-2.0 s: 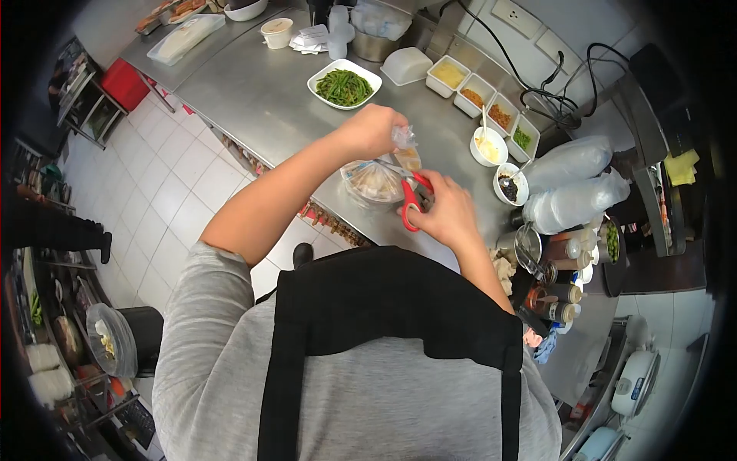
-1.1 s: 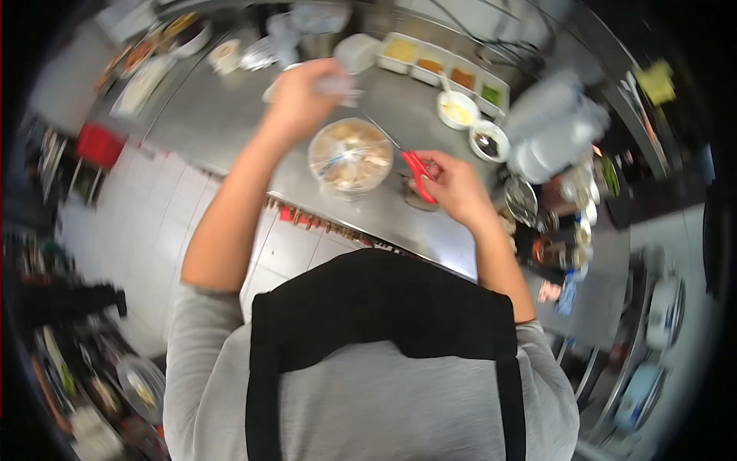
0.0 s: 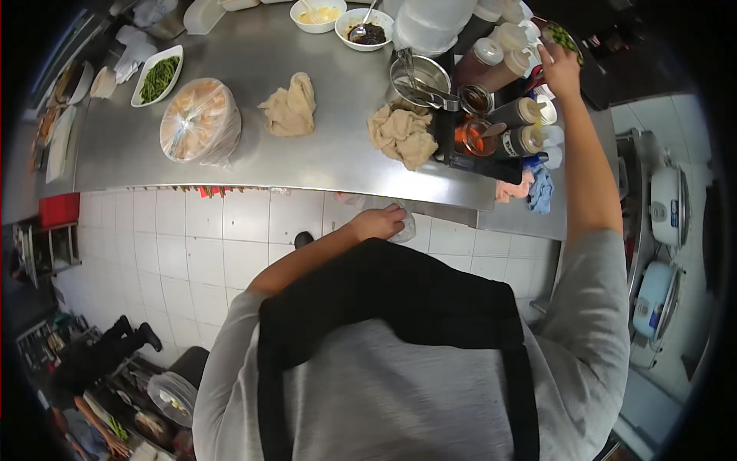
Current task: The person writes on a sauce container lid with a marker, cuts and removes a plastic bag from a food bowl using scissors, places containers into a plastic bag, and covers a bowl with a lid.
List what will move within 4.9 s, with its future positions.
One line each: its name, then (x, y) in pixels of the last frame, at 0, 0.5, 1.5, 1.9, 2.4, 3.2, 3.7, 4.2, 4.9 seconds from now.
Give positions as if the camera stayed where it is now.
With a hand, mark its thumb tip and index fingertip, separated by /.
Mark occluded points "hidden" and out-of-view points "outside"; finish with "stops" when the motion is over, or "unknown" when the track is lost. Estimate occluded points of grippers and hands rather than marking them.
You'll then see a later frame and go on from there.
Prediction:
red-handled scissors: (536, 78) (532, 63) hidden hidden hidden hidden hidden hidden hidden
plastic-wrapped round food tub: (199, 122) (199, 122) (174, 134) (104, 150) (81, 119) (84, 95) stops
left hand: (391, 231)/(396, 227) (372, 224)/(370, 213) (151, 253)/(126, 231) (107, 176)/(82, 161) (84, 131)/(66, 124) (104, 92)/(102, 66) (96, 121)/(99, 113) (78, 195)/(79, 190) (94, 192)/(96, 186)
right hand: (537, 48)/(546, 44) (614, 125)/(612, 108) (175, 115)/(181, 113) (108, 135)/(118, 128) (117, 157)/(115, 146) (134, 159)/(132, 148) (135, 157)/(134, 144) (135, 158)/(135, 147) (162, 88)/(184, 78)

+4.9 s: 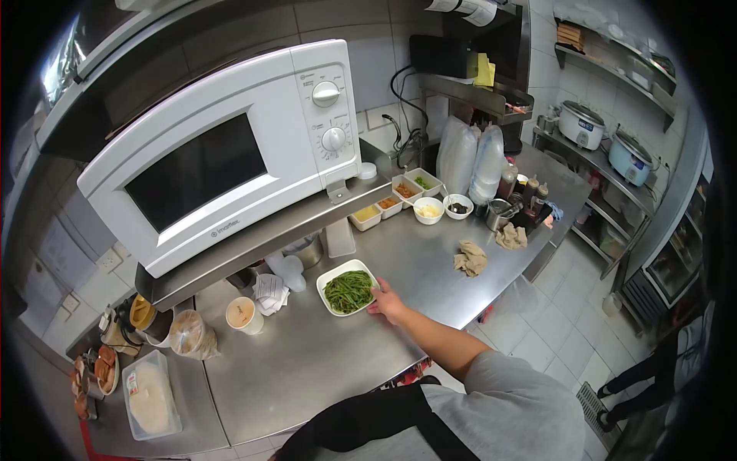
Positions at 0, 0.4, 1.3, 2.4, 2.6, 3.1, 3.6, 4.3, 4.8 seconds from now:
white dish of green beans: (348, 289) (394, 273) (445, 247) stops
crumpled beige cloth: (470, 258) (470, 258) (495, 243) stops
left hand: (283, 432)/(283, 426) (329, 401)/(330, 395) (373, 425)/(373, 420) (378, 409)/(379, 404) (383, 404)/(385, 399) (415, 411)/(412, 403) (440, 376)/(440, 379) (454, 363)/(454, 367) (414, 377)/(414, 380)
right hand: (373, 289)/(377, 281) (418, 270)/(414, 261) (480, 251)/(475, 251) (463, 286)/(464, 285) (465, 280)/(470, 284) (484, 266)/(482, 270) (474, 291)/(471, 292) stops

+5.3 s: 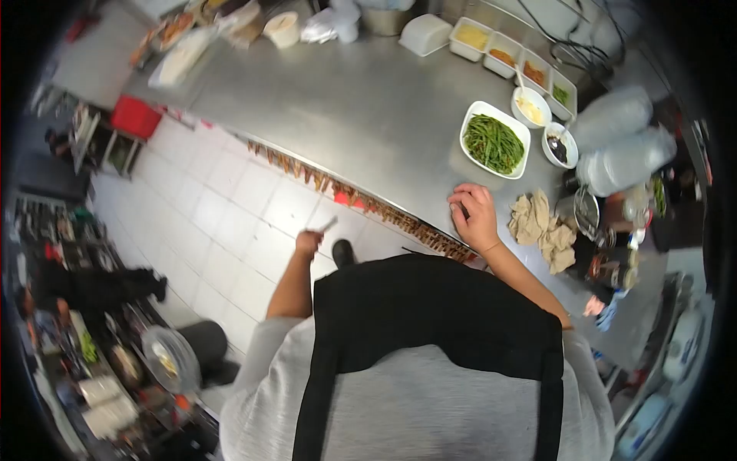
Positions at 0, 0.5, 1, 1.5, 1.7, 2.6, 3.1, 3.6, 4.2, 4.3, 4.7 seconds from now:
wooden clothespin: (326, 226) (399, 199) (546, 124) (534, 128) stops
left hand: (322, 234)/(321, 236) (407, 205)/(403, 189) (401, 162)/(394, 135) (397, 162)/(395, 137) (395, 161)/(393, 137) (392, 160)/(386, 137) (329, 295)/(328, 276) (313, 352)/(306, 341) (336, 363)/(324, 352) (337, 365)/(325, 353) (340, 370)/(327, 356)
right hand: (457, 206)/(455, 201) (418, 215)/(410, 192) (551, 119)/(556, 107) (511, 157)/(521, 150) (510, 181)/(518, 178) (483, 240)/(478, 230) (449, 339)/(450, 337) (466, 270)/(478, 251) (461, 251)/(467, 240) (457, 254)/(464, 242) (455, 242)/(457, 237)

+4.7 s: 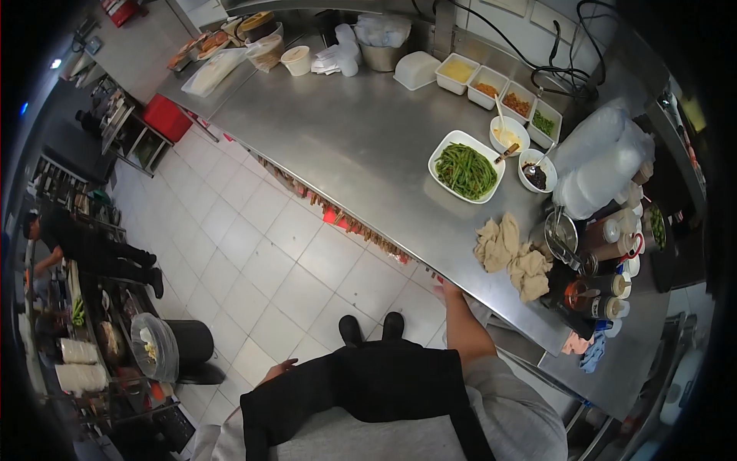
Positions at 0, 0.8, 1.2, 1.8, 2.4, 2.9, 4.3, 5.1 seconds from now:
plastic-wrapped round food tub: (265, 51) (265, 51) (265, 51) (265, 51) (265, 51) (264, 52) (269, 54) (214, 48)
red carrier bag: hidden (294, 254) (205, 208) (189, 131) (219, 87) (208, 79) (192, 89) (197, 88)
left hand: (301, 377)/(293, 363) (265, 259)/(266, 240) (200, 202)/(196, 196) (172, 137)/(175, 133) (186, 92)/(192, 83) (190, 92)/(196, 81) (178, 104)/(186, 89) (186, 99)/(193, 80)
right hand: (438, 274)/(441, 270) (328, 190)/(318, 177) (199, 189)/(201, 155) (213, 123)/(213, 103) (254, 78)/(253, 72) (254, 47)/(252, 42) (258, 46)/(254, 45) (200, 37)/(199, 36)

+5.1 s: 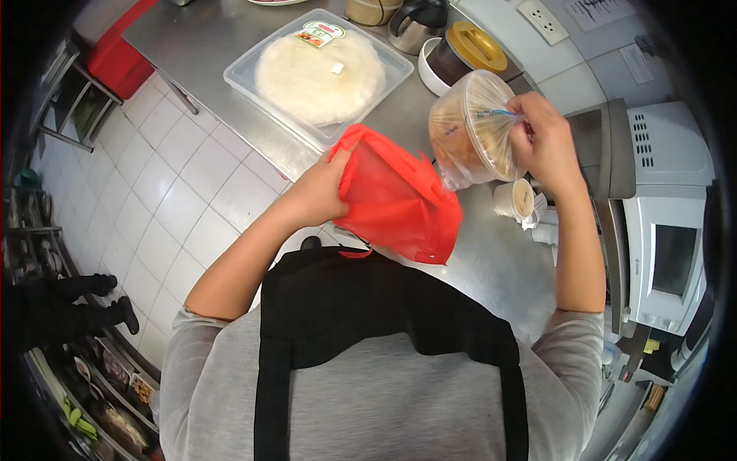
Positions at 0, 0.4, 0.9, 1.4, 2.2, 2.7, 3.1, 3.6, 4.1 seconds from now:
plastic-wrapped round food tub: (477, 129) (431, 198) (432, 186) (404, 205) (502, 132) hidden hidden hidden hidden
red carrier bag: (394, 198) (381, 157) (398, 183) (428, 204) (511, 147) (519, 157) stops
left hand: (345, 202)/(357, 138) (381, 207)/(386, 151) (368, 197)/(358, 122) (377, 220)/(390, 140) (502, 164)/(484, 125) (508, 152)/(503, 135) (496, 375)/(501, 364) (505, 405)/(514, 400) (546, 383)/(554, 382)
right hand: (521, 124)/(514, 109) (478, 169)/(467, 153) (449, 183)/(444, 170) (417, 214)/(412, 201) (492, 231)/(498, 221) (459, 365)/(460, 362) (467, 404)/(469, 401) (475, 417)/(477, 415) (538, 402)/(542, 401)

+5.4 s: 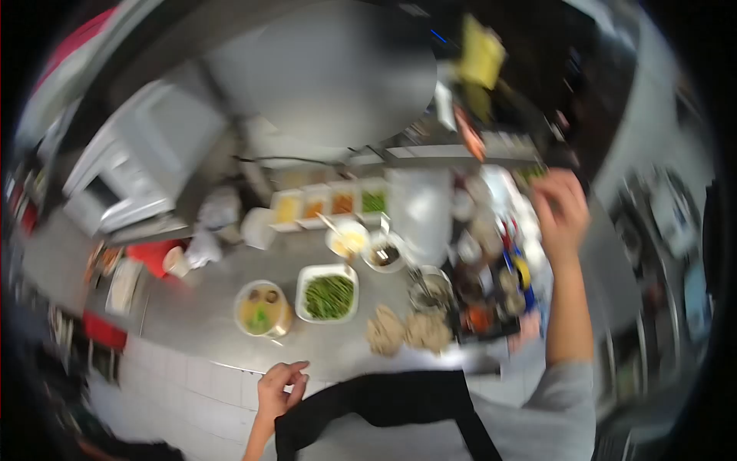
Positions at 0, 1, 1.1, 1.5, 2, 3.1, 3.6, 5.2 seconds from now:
left hand: (304, 376)/(306, 365) (201, 397)/(195, 390) (191, 392)/(185, 385) (183, 378)/(176, 371) (159, 360)/(147, 340) (184, 410)/(185, 398) (190, 421)/(190, 410) unknown
right hand: (538, 189)/(538, 183) outside outside (131, 8)/(135, 5) unknown

